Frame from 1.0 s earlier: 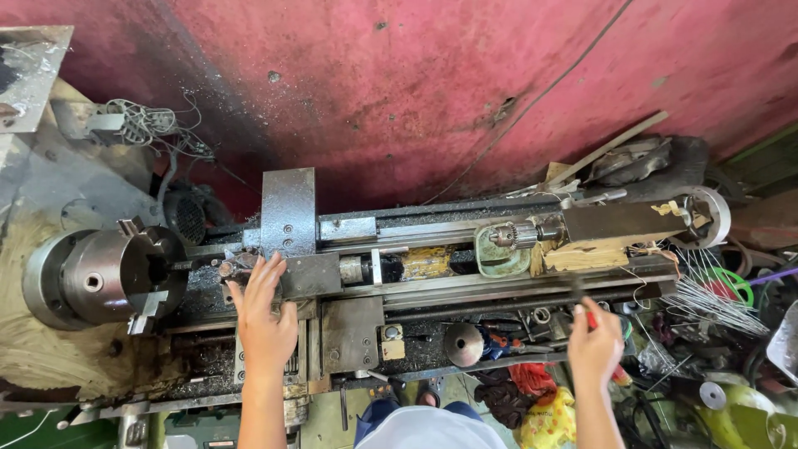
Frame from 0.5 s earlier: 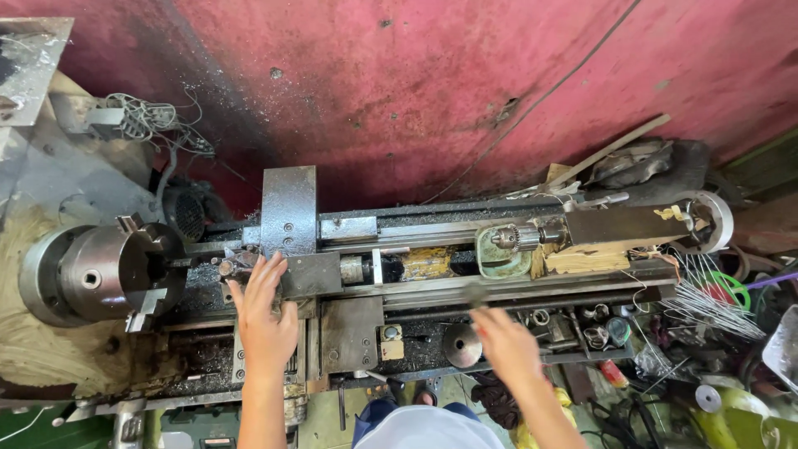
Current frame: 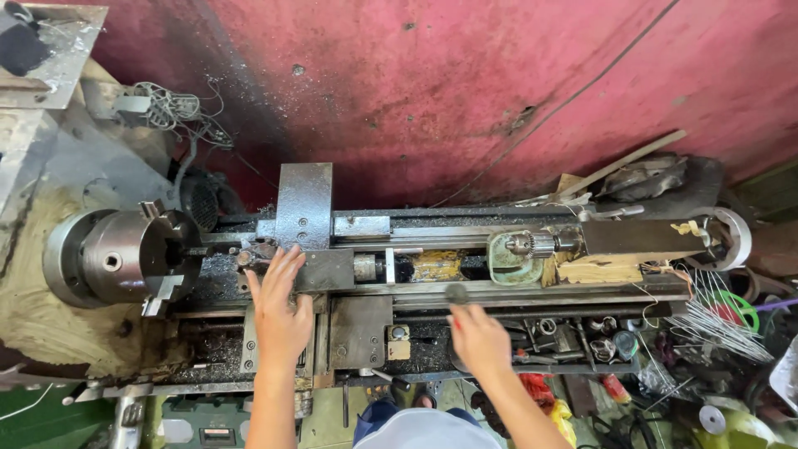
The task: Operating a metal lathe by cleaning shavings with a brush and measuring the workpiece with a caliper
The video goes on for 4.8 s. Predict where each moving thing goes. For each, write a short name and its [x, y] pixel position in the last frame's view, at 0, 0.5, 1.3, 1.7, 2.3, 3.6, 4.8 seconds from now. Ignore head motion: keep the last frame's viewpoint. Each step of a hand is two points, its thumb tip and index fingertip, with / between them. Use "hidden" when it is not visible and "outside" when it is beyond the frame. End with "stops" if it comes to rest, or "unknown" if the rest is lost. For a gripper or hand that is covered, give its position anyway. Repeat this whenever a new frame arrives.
small brush with red handle: [458, 303] [457, 285] [429, 229] [423, 226] [452, 234] hidden [473, 201]
right hand: [449, 320]/[449, 307] [460, 284]/[461, 282] [433, 228]/[434, 226] [429, 219]/[428, 223] [449, 240]/[452, 236] [454, 216]/[458, 215] [474, 203]/[481, 207]

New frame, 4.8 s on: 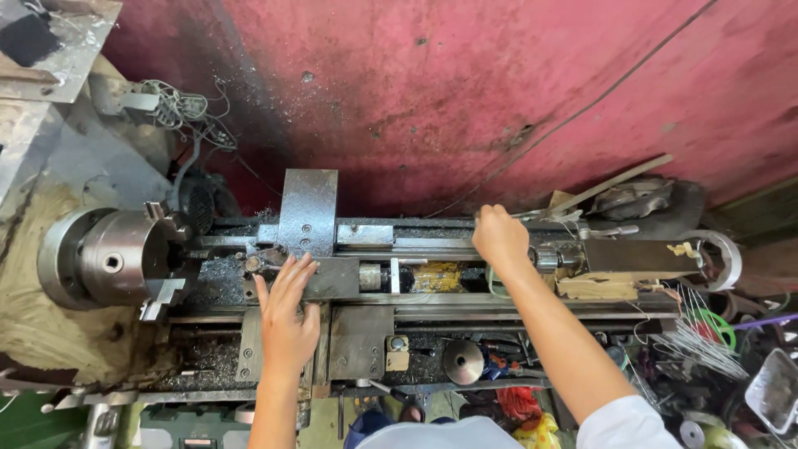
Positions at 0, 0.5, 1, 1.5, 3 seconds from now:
small brush with red handle: [479, 216] [418, 291] [453, 282] [461, 281] [415, 292]
right hand: [480, 218]/[486, 222] [417, 298]/[416, 283] [450, 296]/[453, 282] [456, 294]/[459, 279] [417, 302]/[412, 286]

